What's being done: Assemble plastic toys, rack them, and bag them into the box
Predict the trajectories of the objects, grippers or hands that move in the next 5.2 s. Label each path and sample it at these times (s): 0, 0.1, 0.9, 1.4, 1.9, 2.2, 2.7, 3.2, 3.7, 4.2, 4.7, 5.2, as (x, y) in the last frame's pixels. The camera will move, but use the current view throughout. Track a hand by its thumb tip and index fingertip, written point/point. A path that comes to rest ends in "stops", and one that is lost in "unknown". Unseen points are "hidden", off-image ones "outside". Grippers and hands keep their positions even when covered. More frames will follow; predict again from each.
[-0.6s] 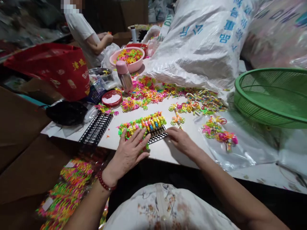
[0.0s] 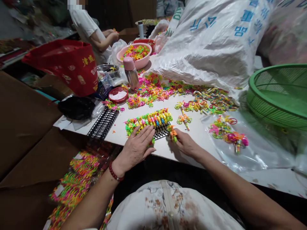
orange and green plastic toy: (172, 133) (165, 135) hidden hidden hidden hidden hidden hidden hidden hidden hidden hidden
orange and green plastic toy: (184, 119) (184, 119) (184, 119) (184, 120) (164, 135) (162, 134) (161, 136) (162, 136) (163, 135) (164, 135) hidden hidden
left hand: (154, 148)/(157, 132) (155, 148)/(157, 131) (157, 149)/(160, 131) (159, 148)/(162, 131) (159, 148)/(161, 127) (160, 149)/(161, 128) (160, 147)/(163, 127) (162, 145)/(165, 128) (163, 146)/(166, 127) (162, 145)/(165, 125) (161, 145)/(165, 128) (161, 145)/(165, 134)
right hand: (173, 137)/(172, 138) (164, 139)/(165, 140) (155, 137)/(152, 139) (188, 125)/(189, 125) (159, 137)/(161, 140) (159, 138)/(157, 138) (159, 137)/(156, 138) (159, 135)/(156, 136) (159, 136)/(157, 136) (161, 139)/(154, 132) (168, 136)/(165, 131) (217, 131)/(213, 130)

